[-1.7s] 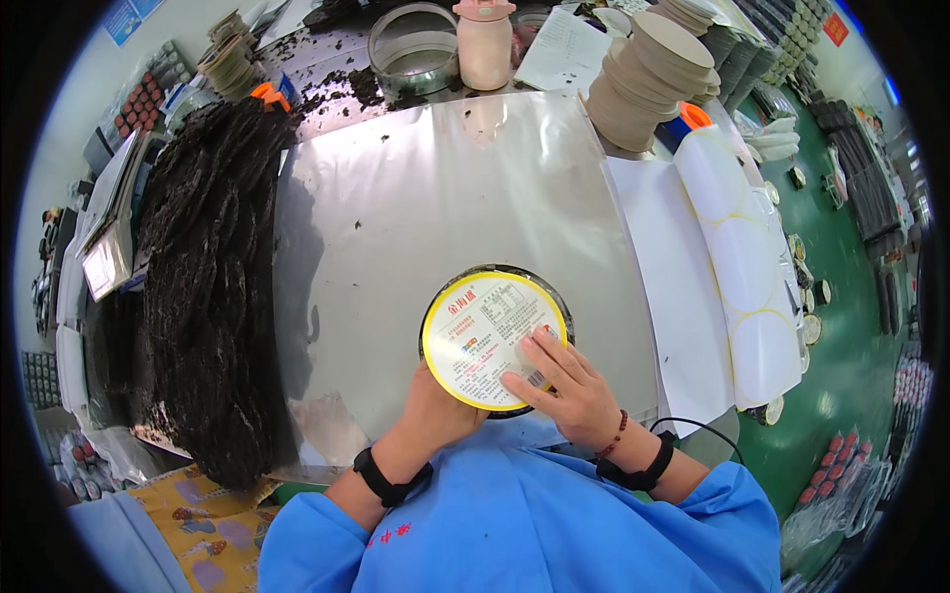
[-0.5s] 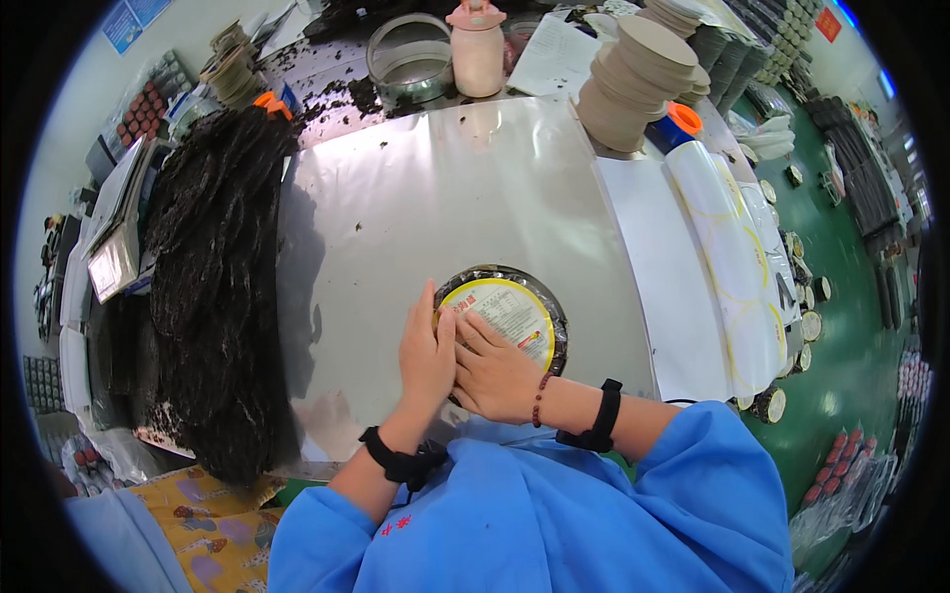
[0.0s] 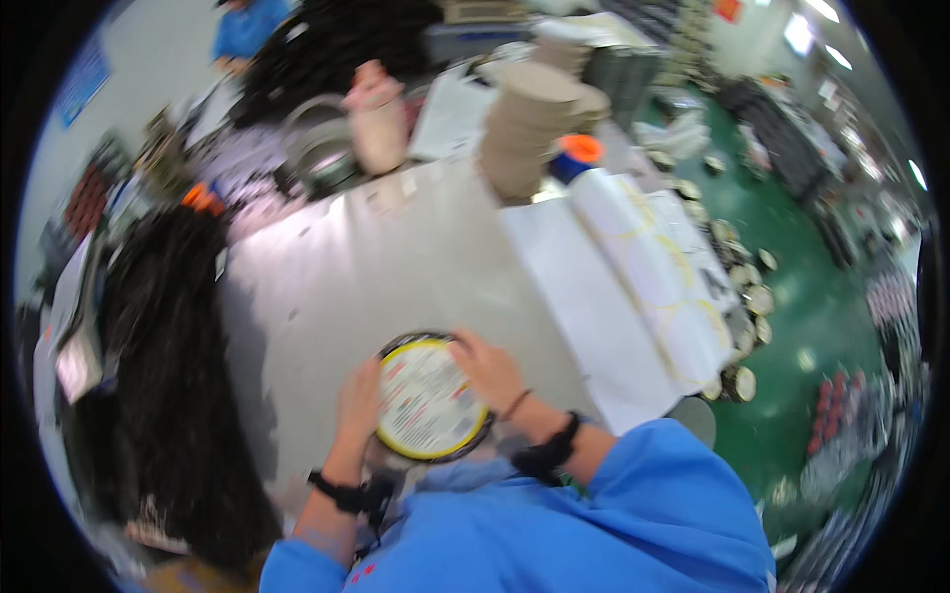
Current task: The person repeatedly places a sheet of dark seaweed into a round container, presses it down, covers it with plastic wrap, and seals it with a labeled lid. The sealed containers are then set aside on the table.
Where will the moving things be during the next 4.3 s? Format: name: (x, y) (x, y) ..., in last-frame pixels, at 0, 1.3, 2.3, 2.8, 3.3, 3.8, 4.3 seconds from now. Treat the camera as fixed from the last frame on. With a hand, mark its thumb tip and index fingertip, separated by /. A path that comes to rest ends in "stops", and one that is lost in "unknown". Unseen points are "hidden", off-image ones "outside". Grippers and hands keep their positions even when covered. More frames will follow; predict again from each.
wrapped seaweed pack with yellow-rimmed label: (430, 397) (480, 333) hidden hidden hidden hidden hidden
round metal mold: hidden (383, 402) (388, 408) (390, 417) (376, 328) (365, 327) (365, 327)
clear plastic wrap sheet: (393, 319) (393, 319) (425, 307) (404, 308) (389, 336) (373, 339) (368, 320)
brown cardboard disc: (539, 83) (539, 83) (539, 83) (539, 83) (539, 83) (539, 83) (560, 85)
left hand: (376, 368)/(375, 367) (313, 374)/(319, 362) (427, 474)/(422, 452) (405, 491)/(391, 455) (429, 409)/(429, 382) (438, 478)/(426, 440) (146, 289)/(138, 269)
right hand: (458, 349)/(462, 339) (549, 312)/(539, 270) (488, 463)/(495, 449) (449, 408)/(449, 401) (471, 427)/(474, 420) (505, 192)/(496, 177) (577, 103)/(578, 98)

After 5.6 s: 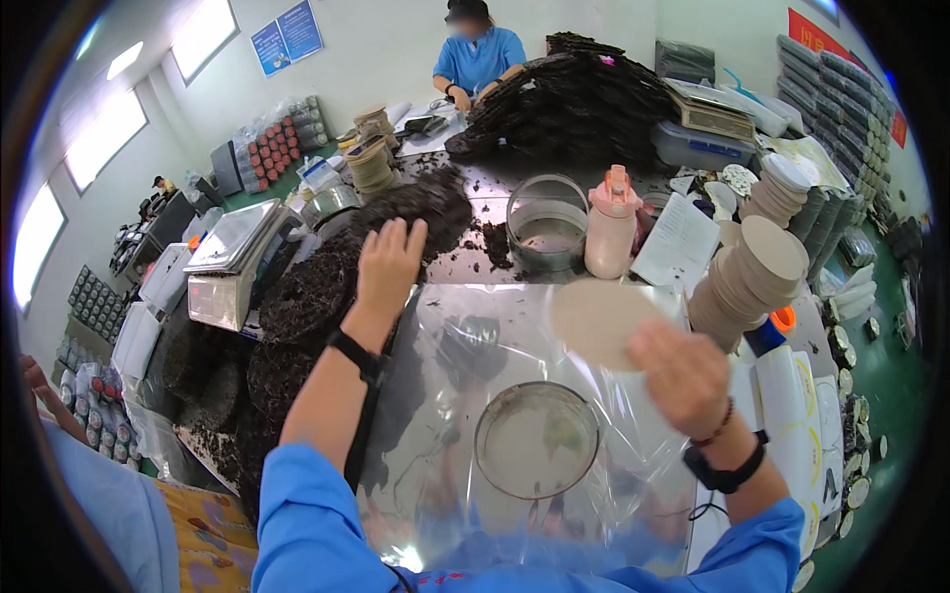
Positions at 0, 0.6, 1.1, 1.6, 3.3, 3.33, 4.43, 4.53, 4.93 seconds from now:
brown cardboard disc: (609, 323) (544, 433) (544, 433) (544, 433) hidden hidden hidden hidden hidden
dark seaweed disc: (416, 211) (487, 321) (478, 324) (477, 319) (538, 423) (538, 424) (542, 444) (538, 449) (541, 453)
left hand: (409, 250)/(416, 225) (453, 346)/(448, 307) (441, 328)/(428, 318) (440, 326)/(436, 319) (489, 418)/(479, 376) (487, 422)/(478, 379) (530, 487)/(532, 426) (526, 469)/(519, 419) (426, 454)/(424, 439)
right hand: (655, 363)/(646, 337) (577, 371)/(580, 350) (515, 303)/(510, 286) (484, 360)/(478, 352) (598, 403)/(603, 382) (596, 408)/(601, 387) (559, 455)/(553, 423) (555, 473)/(553, 438) (508, 487)/(492, 443)

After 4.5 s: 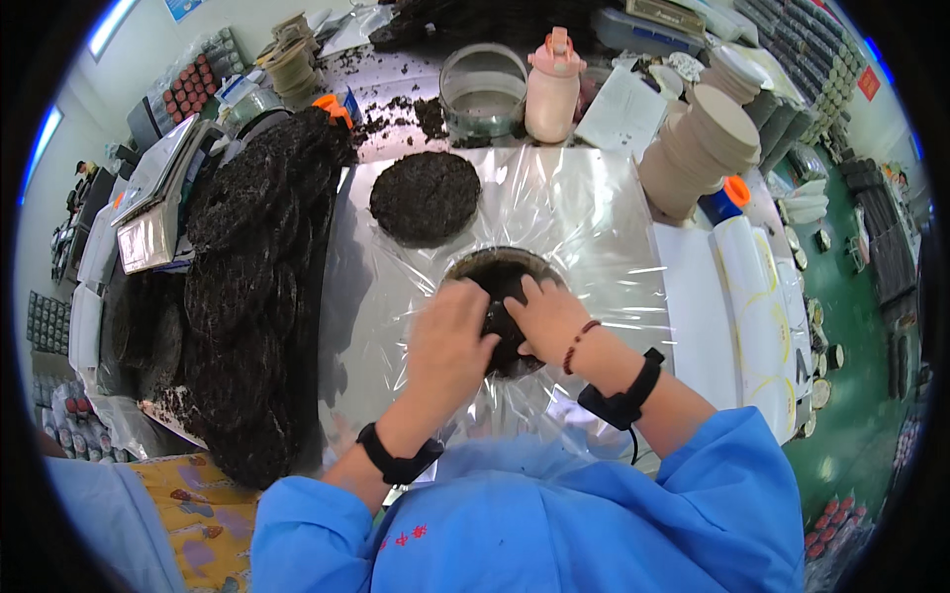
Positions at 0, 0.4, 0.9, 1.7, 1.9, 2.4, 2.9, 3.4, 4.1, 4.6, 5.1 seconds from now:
dark seaweed disc: (425, 197) (425, 197) (425, 197) (425, 197) (425, 197) (427, 189) (422, 198) (412, 164) (500, 282) (499, 312) (501, 310)
left hand: (492, 340)/(478, 280) (382, 341)/(377, 324) (543, 435)/(543, 432) (462, 409)/(425, 355) (448, 415)/(424, 344) (425, 249)/(417, 214) (420, 245)/(429, 214) (402, 196)/(402, 179) (427, 272)/(414, 249) (528, 316)/(515, 300) (530, 312)/(512, 322)
right hand: (522, 345)/(515, 307) (475, 367)/(451, 320) (477, 365)/(451, 318) (540, 393)/(553, 364) (541, 386)/(555, 358) (498, 361)/(483, 345) (534, 271)/(531, 270) (544, 258)/(547, 235) (543, 203)/(550, 201) (526, 252)/(543, 252) (527, 254)/(545, 252)

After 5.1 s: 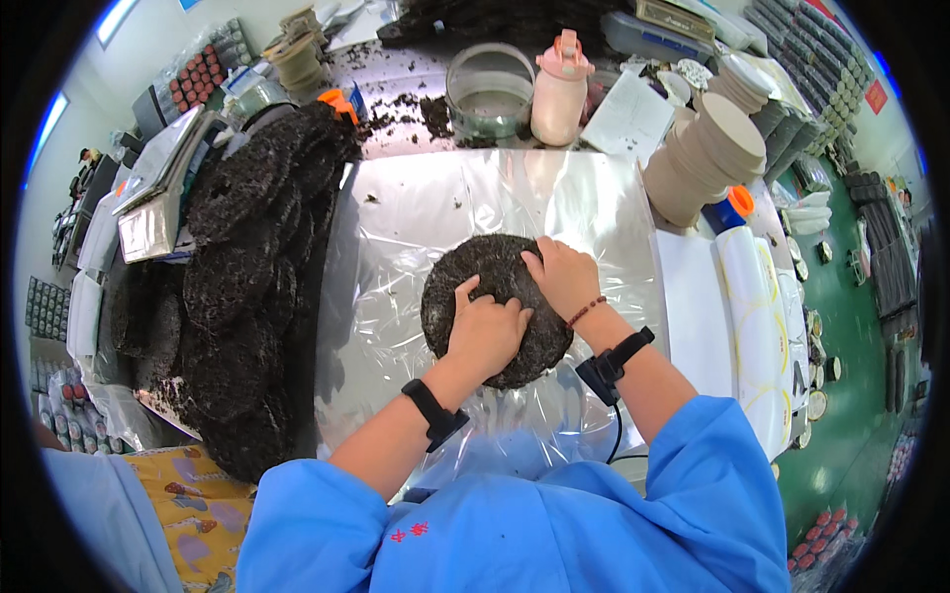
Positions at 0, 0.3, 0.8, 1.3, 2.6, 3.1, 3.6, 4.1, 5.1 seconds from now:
left hand: (526, 312)/(508, 322) (525, 310)/(511, 320) (531, 324)/(513, 276) (535, 337)/(513, 281) (514, 336)/(495, 301) (536, 334)/(520, 282) unknown
right hand: (524, 254)/(542, 253) (521, 256)/(539, 252) (523, 257)/(538, 250) (515, 281)/(519, 274) (445, 305)/(430, 243) (510, 275)/(533, 263) (515, 262)/(523, 231) (523, 323)/(526, 317) (557, 317)/(559, 297)

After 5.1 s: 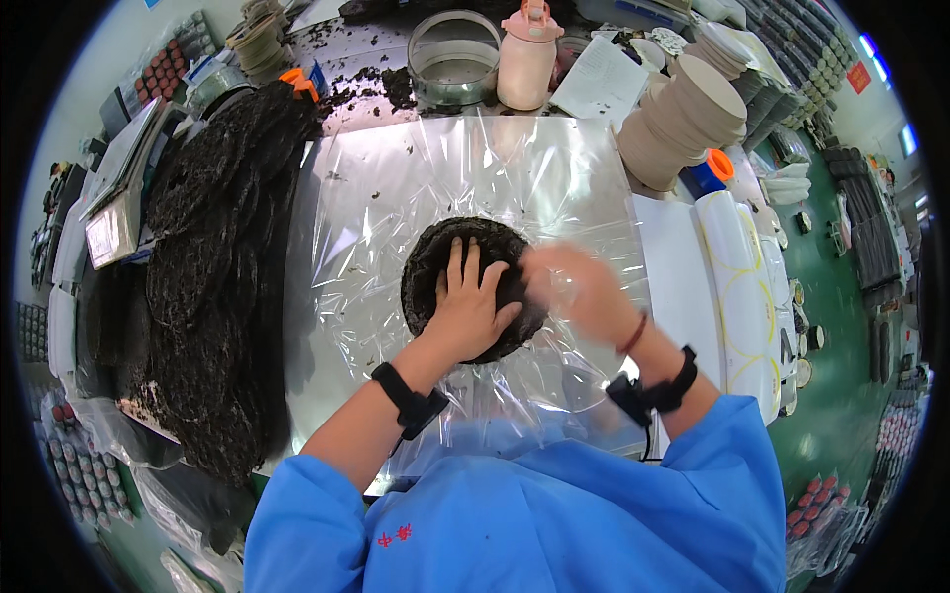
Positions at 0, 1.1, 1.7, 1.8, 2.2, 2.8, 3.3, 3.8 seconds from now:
dark seaweed disc: (473, 289) hidden (479, 281) (479, 281) (478, 283) (483, 301) (475, 312) (475, 320)
right hand: (533, 288)/(535, 267) (599, 383)/(588, 337) (624, 341)/(617, 326) (568, 395)/(538, 367) (477, 491)/(467, 484) (490, 386)/(488, 334) (470, 394)/(490, 368) (488, 394)/(492, 377)

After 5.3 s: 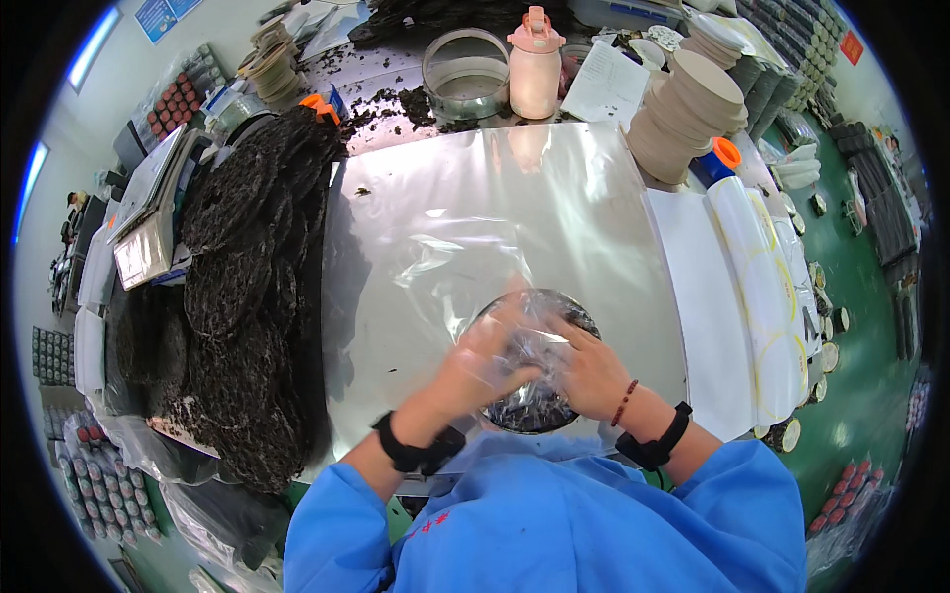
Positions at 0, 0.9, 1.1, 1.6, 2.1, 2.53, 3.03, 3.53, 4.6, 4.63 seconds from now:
clear plastic wrap sheet: (497, 311) (532, 358) (534, 359) (528, 356) stops
round yellow-rimmed label: hidden hidden hidden hidden hidden hidden (788, 375) (775, 373) (528, 362) (528, 361)
left hand: (528, 379)/(532, 323) (525, 364)/(549, 324) (533, 367)/(560, 339) (524, 364)/(562, 333) (546, 382)/(560, 333) (539, 392)/(554, 335) (532, 387)/(549, 331) (537, 372)/(551, 327) (532, 397)/(541, 366) (531, 397)/(540, 366)
right hand: (548, 377)/(543, 354) (557, 371)/(541, 370) (514, 309)/(529, 295) (516, 294)/(530, 289) (563, 312)/(573, 304) (734, 328)/(761, 311) (765, 391)/(768, 385) (755, 385)/(760, 378) (543, 379)/(524, 341) (533, 376)/(515, 339)

